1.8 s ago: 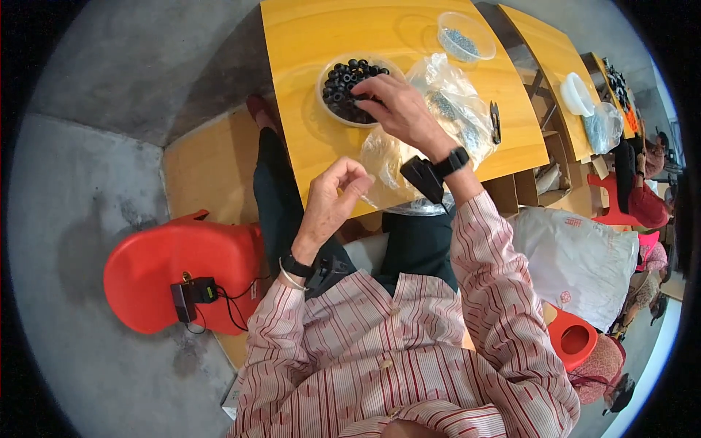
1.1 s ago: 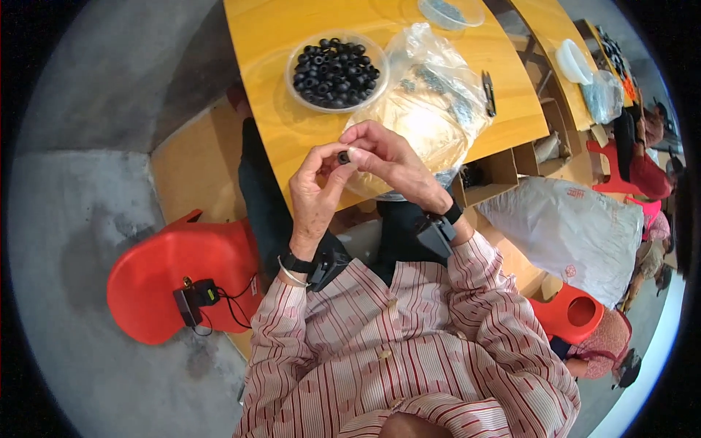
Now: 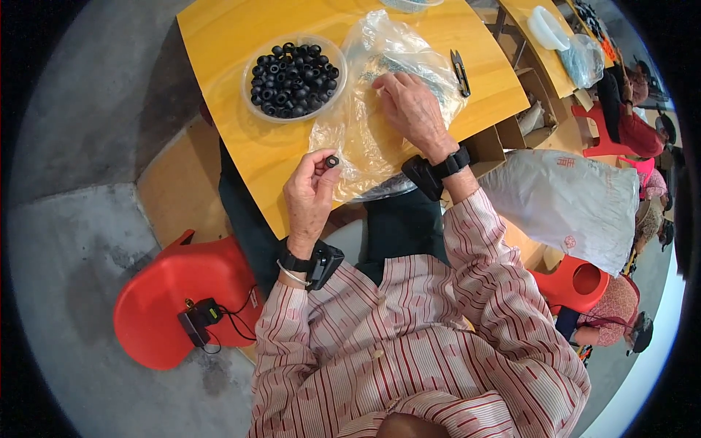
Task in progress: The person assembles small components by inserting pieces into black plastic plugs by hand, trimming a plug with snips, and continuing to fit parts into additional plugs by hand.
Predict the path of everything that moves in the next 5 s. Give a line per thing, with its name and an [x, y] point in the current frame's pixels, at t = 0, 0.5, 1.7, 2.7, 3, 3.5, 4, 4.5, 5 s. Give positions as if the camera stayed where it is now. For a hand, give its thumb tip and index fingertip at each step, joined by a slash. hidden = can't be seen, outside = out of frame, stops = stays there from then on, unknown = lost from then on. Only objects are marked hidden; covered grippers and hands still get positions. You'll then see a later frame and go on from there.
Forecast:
round black plastic plug shell: [332, 162] [331, 162] [323, 160] [309, 163] [326, 170] [323, 167] [326, 167] [326, 166] [332, 186]
small metal spring: hidden hidden [332, 155] [313, 160] [317, 162] [324, 167] [327, 167] [326, 166] [332, 186]
left hand: [335, 168]/[331, 153] [336, 170]/[332, 155] [324, 170]/[328, 151] [302, 166]/[317, 148] [319, 172]/[326, 155] [326, 175]/[326, 160] [328, 173]/[328, 159] [332, 176]/[327, 158] [341, 198]/[334, 178]
right hand: [386, 96]/[382, 89] [380, 94]/[377, 88] [339, 156]/[334, 153] [322, 166]/[308, 151] [339, 169]/[315, 165] [334, 113]/[325, 109] [299, 101]/[300, 96] [297, 100]/[295, 87] [360, 165]/[347, 163]

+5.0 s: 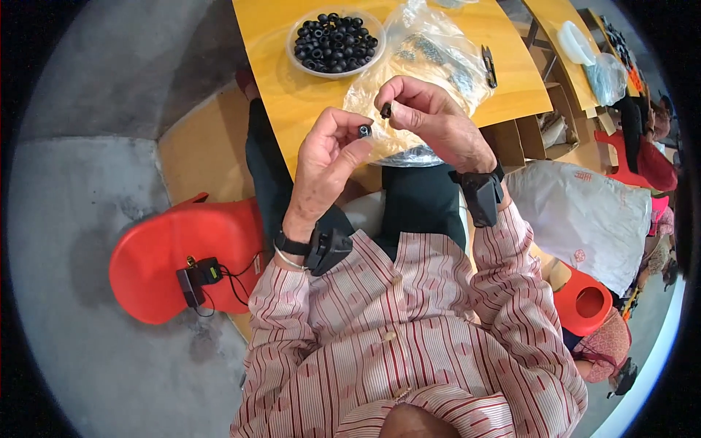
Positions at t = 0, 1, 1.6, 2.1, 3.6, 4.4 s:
round black plastic plug shell: [364, 131] [404, 196] [408, 192] [408, 195] [404, 196] [400, 196]
small metal spring: [364, 131] [405, 196] [410, 191] hidden hidden hidden
black plastic slotted insert: [387, 111] [437, 190] [429, 190] [426, 193] [419, 192] hidden
left hand: [371, 144]/[366, 125] [422, 212]/[398, 185] [425, 207]/[401, 185] [425, 211]/[398, 187] [416, 208]/[393, 191] [398, 199]/[392, 187]
right hand: [395, 107]/[382, 109] [443, 200]/[444, 176] [434, 198]/[434, 177] [427, 199]/[427, 181] [417, 193]/[421, 184] [410, 193]/[412, 189]

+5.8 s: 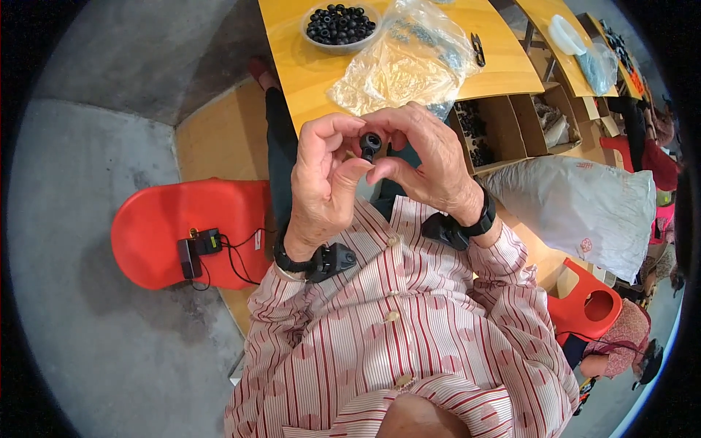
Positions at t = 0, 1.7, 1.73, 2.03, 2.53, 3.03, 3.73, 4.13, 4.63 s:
round black plastic plug shell: [370, 143] [362, 140] [364, 141] [366, 144] [377, 146] [384, 149] [384, 150] [386, 156] [386, 161]
black plastic slotted insert: [368, 155] hidden hidden hidden [376, 133] [384, 137] [387, 137] hidden hidden
left hand: [373, 163]/[353, 122] [337, 128]/[358, 123] [335, 125]/[360, 126] [352, 124]/[362, 129] [363, 140]/[367, 141] [374, 146]/[379, 137] [375, 142]/[374, 140] [378, 147]/[377, 147] [382, 153]/[374, 144]
right hand: [366, 191]/[371, 119] [374, 161]/[365, 115] [374, 158]/[366, 115] [370, 164]/[361, 123] [378, 169]/[385, 125] [384, 168]/[392, 126] [386, 165]/[393, 127] [386, 168]/[394, 139] [384, 174]/[393, 145]

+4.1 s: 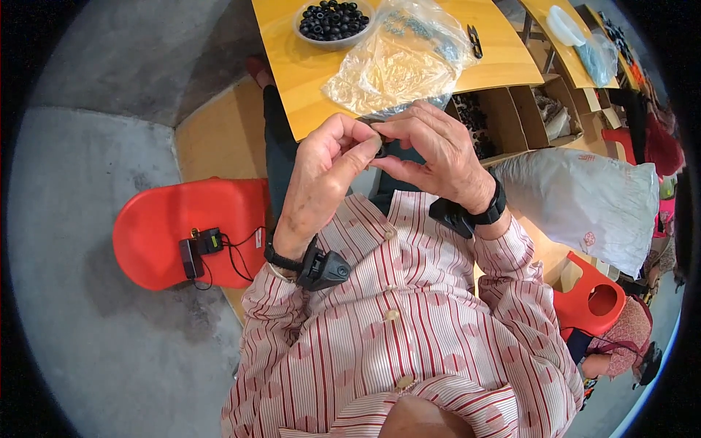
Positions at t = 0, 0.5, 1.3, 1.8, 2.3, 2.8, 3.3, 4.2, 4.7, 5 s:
round black plastic plug shell: [380, 150] [381, 155] [381, 161] [381, 160] [386, 145] [404, 143] [441, 189] [445, 195] [429, 190] [423, 188]
black plastic slotted insert: hidden hidden hidden hidden [393, 133] [415, 143] [454, 173] [455, 183] [445, 188] [441, 186]
left hand: [371, 141]/[372, 142] [376, 148]/[368, 138] [376, 154]/[366, 137] [377, 151]/[368, 138] [369, 138]/[377, 129] [393, 145]/[401, 133] [432, 204]/[435, 175] [435, 192]/[437, 179] [432, 199]/[426, 183] [429, 196]/[422, 182]
right hand: [382, 163]/[388, 133] [380, 169]/[387, 139] [382, 173]/[380, 142] [379, 169]/[382, 141] [386, 159]/[399, 129] [419, 150]/[417, 121] [453, 174]/[470, 165] [468, 174]/[482, 174] [452, 185]/[469, 183] [446, 184]/[464, 180]

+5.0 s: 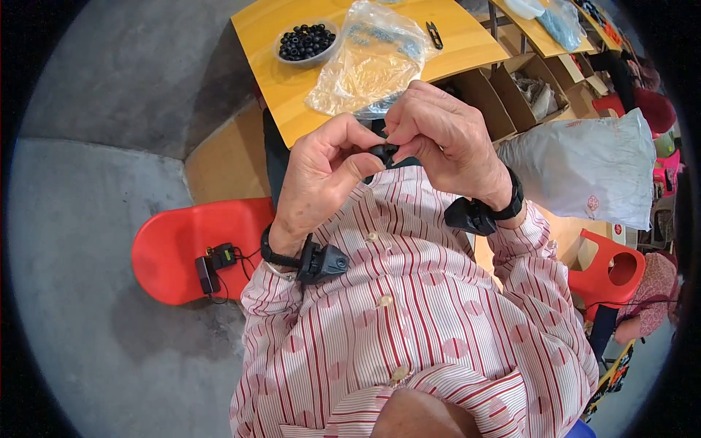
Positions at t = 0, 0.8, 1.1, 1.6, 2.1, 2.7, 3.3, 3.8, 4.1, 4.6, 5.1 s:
round black plastic plug shell: [377, 154] [377, 158] [379, 158] [378, 163] [378, 168] [379, 165] [381, 169] [380, 170] [378, 166] [378, 162] [383, 166]
black plastic slotted insert: [391, 149] [388, 153] [388, 152] [394, 162] [393, 170] [392, 178] [395, 176] [394, 175] [394, 170] stops
left hand: [384, 160]/[375, 150] [379, 166]/[375, 153] [378, 157]/[376, 150] [387, 179]/[377, 149] [386, 188]/[379, 157] [381, 183]/[377, 154] [383, 181]/[379, 159] [386, 174]/[379, 159] [384, 167]/[382, 155] [379, 167]/[380, 152] [388, 173]/[378, 159]
right hand: [398, 148]/[408, 138] [397, 145]/[399, 140] [401, 143]/[401, 139] [405, 160]/[404, 153] [407, 178]/[399, 172] [402, 176]/[396, 172] [398, 179]/[405, 170] [390, 185]/[402, 170] [389, 179]/[402, 163] [388, 172]/[395, 153] [397, 176]/[395, 167]

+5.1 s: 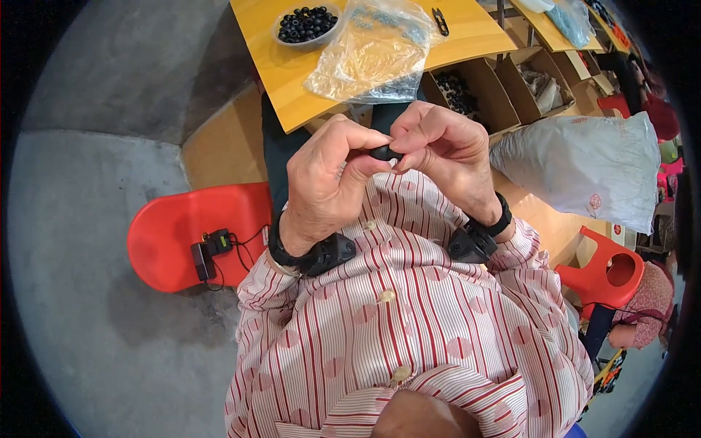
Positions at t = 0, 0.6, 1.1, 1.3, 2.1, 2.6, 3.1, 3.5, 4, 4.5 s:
round black plastic plug shell: [382, 152] [377, 166] [375, 166] [373, 163] [371, 152] [373, 156] [367, 150] [389, 115] [401, 104] [408, 99]
black plastic slotted insert: [396, 155] [389, 170] hidden hidden hidden hidden hidden hidden hidden hidden
left hand: [387, 159]/[377, 144] [382, 165]/[382, 150] [382, 169]/[384, 150] [385, 169]/[379, 148] [383, 186]/[367, 129] [385, 179]/[367, 135] [362, 161]/[364, 132] [359, 150]/[361, 124] [307, 163]/[309, 143] [302, 168]/[304, 150]
right hand: [397, 163]/[396, 153] [388, 172]/[385, 145] [382, 174]/[363, 158] [382, 170]/[369, 161] [365, 173]/[377, 144] [362, 176]/[378, 150] [375, 158]/[366, 159] [405, 105]/[388, 118] [416, 96]/[399, 107] [420, 91]/[408, 105]

